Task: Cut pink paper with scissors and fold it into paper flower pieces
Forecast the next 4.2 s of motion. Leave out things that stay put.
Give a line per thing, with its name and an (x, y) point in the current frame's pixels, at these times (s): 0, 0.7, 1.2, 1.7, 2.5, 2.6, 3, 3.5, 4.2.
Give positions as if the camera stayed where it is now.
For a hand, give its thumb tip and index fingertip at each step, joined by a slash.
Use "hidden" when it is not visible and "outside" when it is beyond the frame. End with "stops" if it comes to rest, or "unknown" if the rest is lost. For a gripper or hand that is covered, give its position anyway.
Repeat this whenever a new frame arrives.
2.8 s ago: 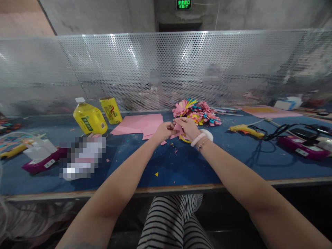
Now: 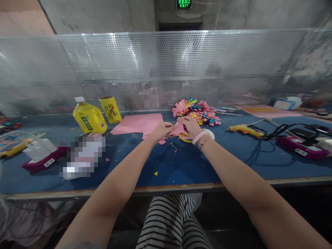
folded pink paper triangle: (178, 127) (181, 125) (180, 125) (180, 124) (174, 122) (174, 122) (174, 122) (175, 124) (179, 123)
left hand: (179, 126)/(175, 131) (175, 127)/(175, 127) (176, 126)/(175, 128) (177, 128)/(175, 125) (169, 118)/(167, 117) (169, 119)/(167, 117) (167, 119)/(167, 118) (170, 123)/(171, 124) (178, 126)/(176, 128)

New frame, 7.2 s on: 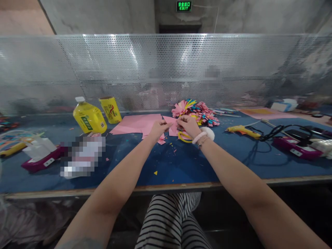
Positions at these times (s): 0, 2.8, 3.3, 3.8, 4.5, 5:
folded pink paper triangle: (171, 122) (159, 117) (159, 116) (163, 117) (173, 115) (169, 119)
scissors with yellow and red handles: (182, 134) hidden (173, 126) (179, 121) (188, 116) (182, 119)
left hand: (173, 124)/(168, 127) (164, 115)/(162, 119) (164, 115)/(162, 119) (166, 116)/(166, 117) (174, 119)/(172, 114) (172, 119)/(170, 124)

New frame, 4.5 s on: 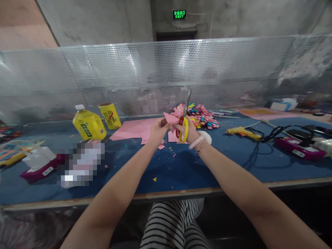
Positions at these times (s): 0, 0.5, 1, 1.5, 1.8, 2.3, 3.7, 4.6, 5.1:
folded pink paper triangle: (171, 120) (167, 123) (158, 118) (155, 114) (152, 116) (161, 118) (163, 119) (151, 113) (151, 113)
scissors with yellow and red handles: (185, 121) (179, 123) (176, 126) (173, 129) (173, 129) (182, 123) (184, 123) (173, 131) (173, 130)
left hand: (172, 124)/(170, 119) (171, 124)/(169, 128) (163, 118)/(161, 120) (161, 118)/(158, 119) (157, 116)/(160, 120) (167, 120)/(168, 124) (173, 124)/(173, 127) (160, 116)/(161, 119) (161, 116)/(161, 120)

